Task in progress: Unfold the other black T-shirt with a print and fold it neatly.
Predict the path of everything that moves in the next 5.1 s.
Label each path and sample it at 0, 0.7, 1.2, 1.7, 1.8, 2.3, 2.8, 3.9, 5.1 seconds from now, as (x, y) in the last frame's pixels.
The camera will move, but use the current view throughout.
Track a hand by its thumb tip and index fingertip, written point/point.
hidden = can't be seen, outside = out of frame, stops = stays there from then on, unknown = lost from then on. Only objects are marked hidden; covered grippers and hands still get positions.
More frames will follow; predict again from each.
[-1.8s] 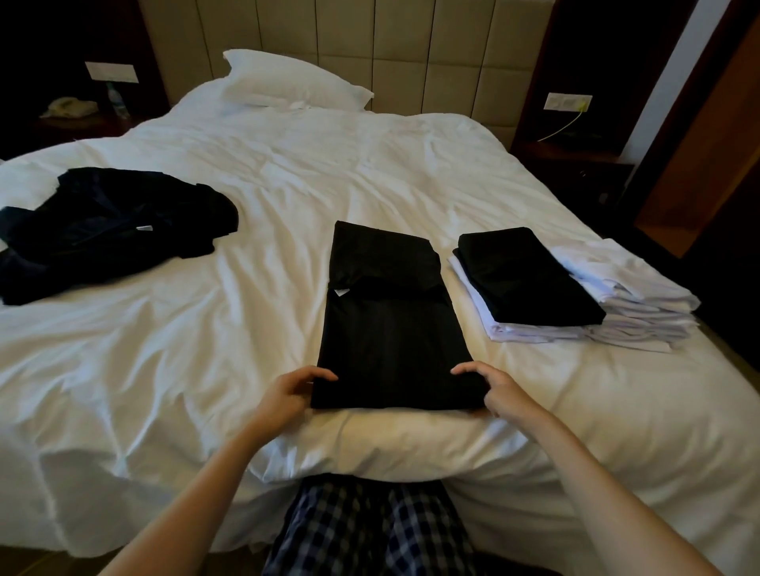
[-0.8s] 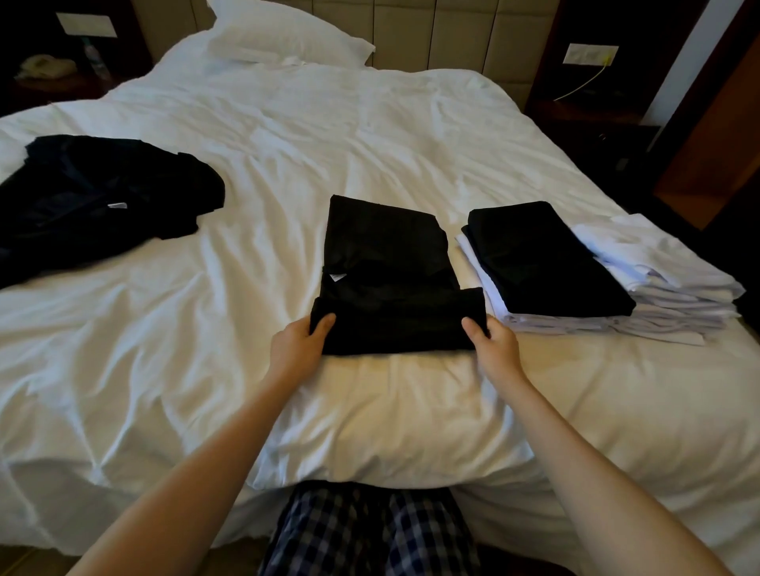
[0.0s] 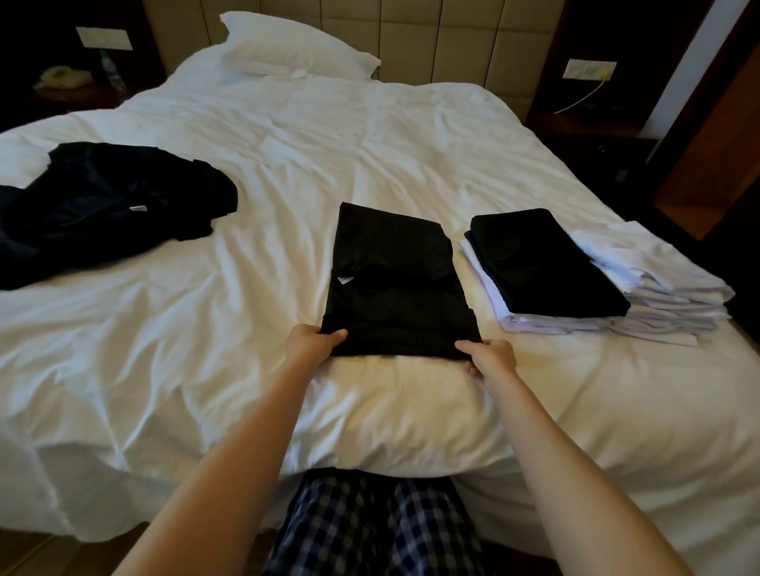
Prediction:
folded black T-shirt: (397, 285) (398, 321) (401, 285) (407, 261) (405, 267) (403, 269) (403, 272) (413, 248) (542, 257)
left hand: (346, 329)/(335, 344) (310, 415)/(338, 383) (325, 305)/(334, 300) (352, 209)/(352, 217) (353, 216)/(350, 228) (354, 229)/(352, 204) (389, 258)/(379, 235) (389, 248)/(391, 244) (519, 258)/(490, 245)
right hand: (458, 347)/(469, 354) (472, 430)/(443, 368) (478, 317)/(479, 300) (463, 231)/(473, 229) (460, 239)/(470, 238) (443, 256)/(459, 226) (423, 254)/(440, 239) (444, 243)/(441, 241) (553, 278)/(562, 298)

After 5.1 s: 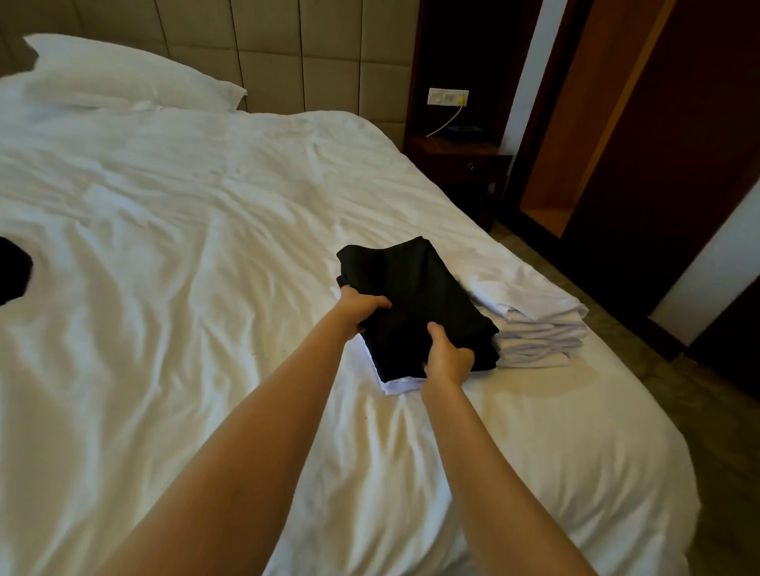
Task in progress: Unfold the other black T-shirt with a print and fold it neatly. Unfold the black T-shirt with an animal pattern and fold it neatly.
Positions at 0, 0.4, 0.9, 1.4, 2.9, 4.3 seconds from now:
black T-shirt with colorful horse print: outside outside outside outside outside (65, 420)
left hand: (391, 306)/(363, 291) (361, 314)/(343, 300) (233, 371)/(230, 344) outside/(2, 398) outside (3, 538)/outside
right hand: (427, 325)/(442, 341) (441, 353)/(436, 362) (301, 381)/(297, 377) (121, 431)/(120, 422) outside/(5, 435) (117, 474)/(153, 461)

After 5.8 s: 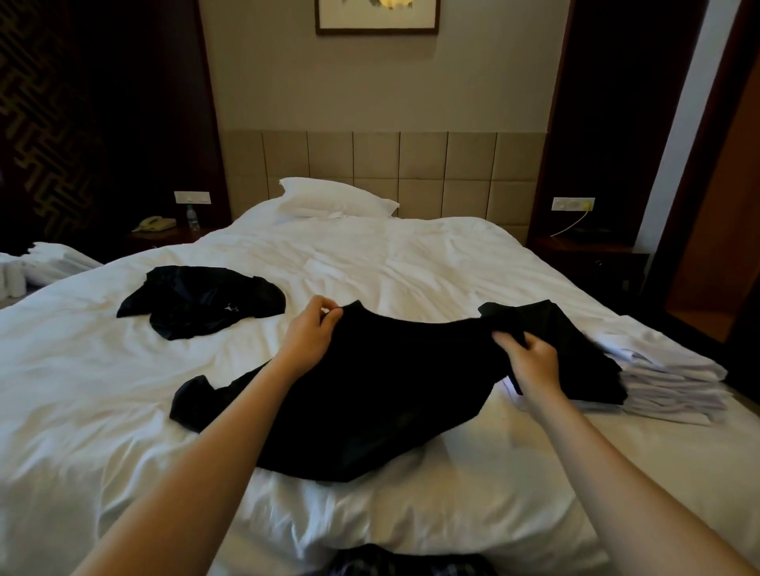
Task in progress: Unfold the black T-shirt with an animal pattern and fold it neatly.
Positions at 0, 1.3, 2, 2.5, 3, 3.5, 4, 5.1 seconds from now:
black T-shirt with colorful horse print: (362, 386) (329, 423) (365, 384) (387, 387) (421, 380) (446, 355) (416, 467) (365, 403)
left hand: (339, 306)/(340, 309) (416, 404)/(386, 415) (341, 349)/(338, 356) (349, 371)/(344, 353) (337, 298)/(341, 303) (360, 189)/(381, 215) (333, 336)/(339, 342) (292, 301)/(287, 309)
right hand: (484, 331)/(491, 352) (429, 336)/(413, 335) (492, 309)/(488, 303) (454, 275)/(460, 303) (477, 351)/(490, 347) (526, 199)/(506, 209) (466, 331)/(481, 331) (407, 307)/(413, 314)

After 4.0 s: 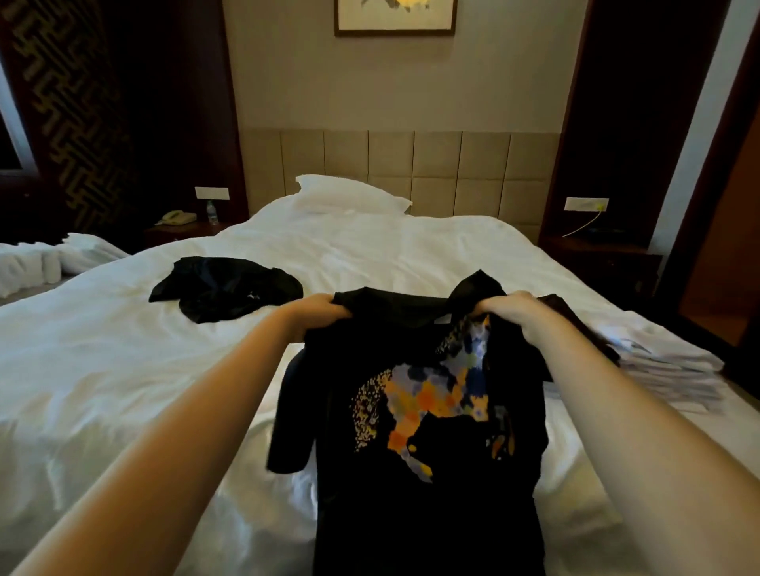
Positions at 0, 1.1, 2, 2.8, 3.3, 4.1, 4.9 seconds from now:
black T-shirt with colorful horse print: (425, 433) (377, 386) (381, 375) (374, 380) (388, 376) stops
left hand: (353, 316)/(357, 322) (310, 290)/(305, 298) (378, 308)/(378, 303) (443, 341)/(451, 327) (395, 318)/(398, 309) (247, 330)/(242, 337) (220, 341)/(220, 345)
right hand: (473, 314)/(487, 316) (418, 298)/(424, 306) (425, 318)/(429, 321) (474, 298)/(469, 289) (424, 306)/(421, 295) (305, 339)/(306, 332) (307, 355)/(310, 348)

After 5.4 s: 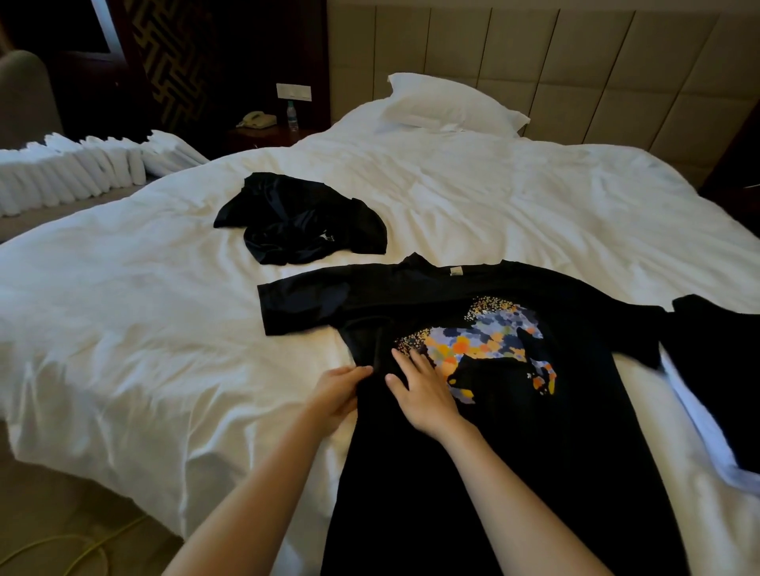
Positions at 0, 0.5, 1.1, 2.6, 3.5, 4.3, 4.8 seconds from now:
black T-shirt with colorful horse print: (493, 398) (489, 425) (488, 443) (491, 477) (497, 492) (501, 468) (493, 434)
left hand: (373, 370)/(379, 374) (361, 402)/(359, 417) (353, 509)/(348, 500) (310, 557)/(299, 545) outside/(419, 573) (314, 416)/(330, 408) (316, 373)/(316, 376)
right hand: (387, 370)/(390, 348) (417, 425)/(417, 394) (426, 479)/(426, 438) outside outside (463, 474)/(435, 474) (416, 423)/(417, 385)

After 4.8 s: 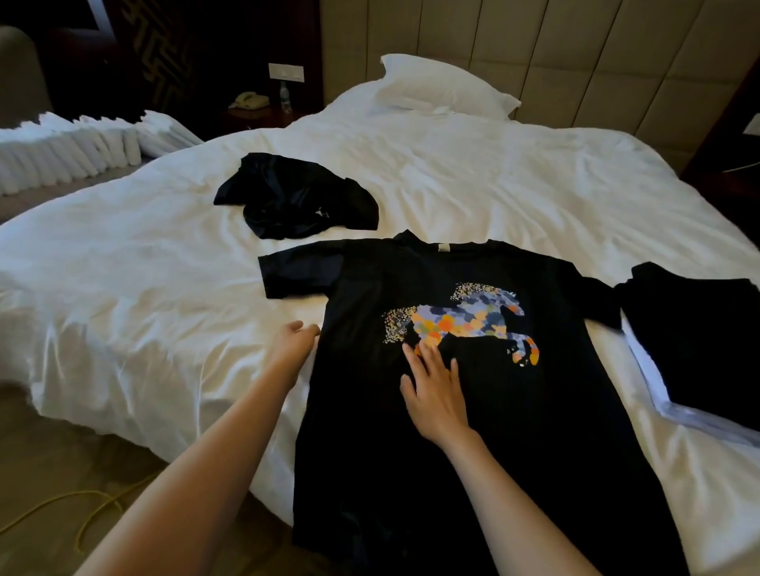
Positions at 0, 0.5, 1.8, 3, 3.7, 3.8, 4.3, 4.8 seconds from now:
black T-shirt with colorful horse print: (469, 380) (457, 367) (468, 378) (507, 362) (517, 341) (512, 338) (508, 344) (507, 337)
left hand: (314, 331)/(314, 335) (329, 279)/(326, 289) (399, 333)/(390, 318) (453, 267)/(450, 251) (494, 228)/(495, 227) (500, 225)/(504, 222) (519, 238)/(498, 229) (456, 263)/(465, 257)
right hand: (402, 371)/(404, 340) (398, 336)/(402, 313) (430, 309)/(443, 304) (537, 289)/(558, 303) (626, 256)/(635, 252) (641, 259)/(647, 246) (585, 263)/(591, 239) (525, 262)/(528, 262)

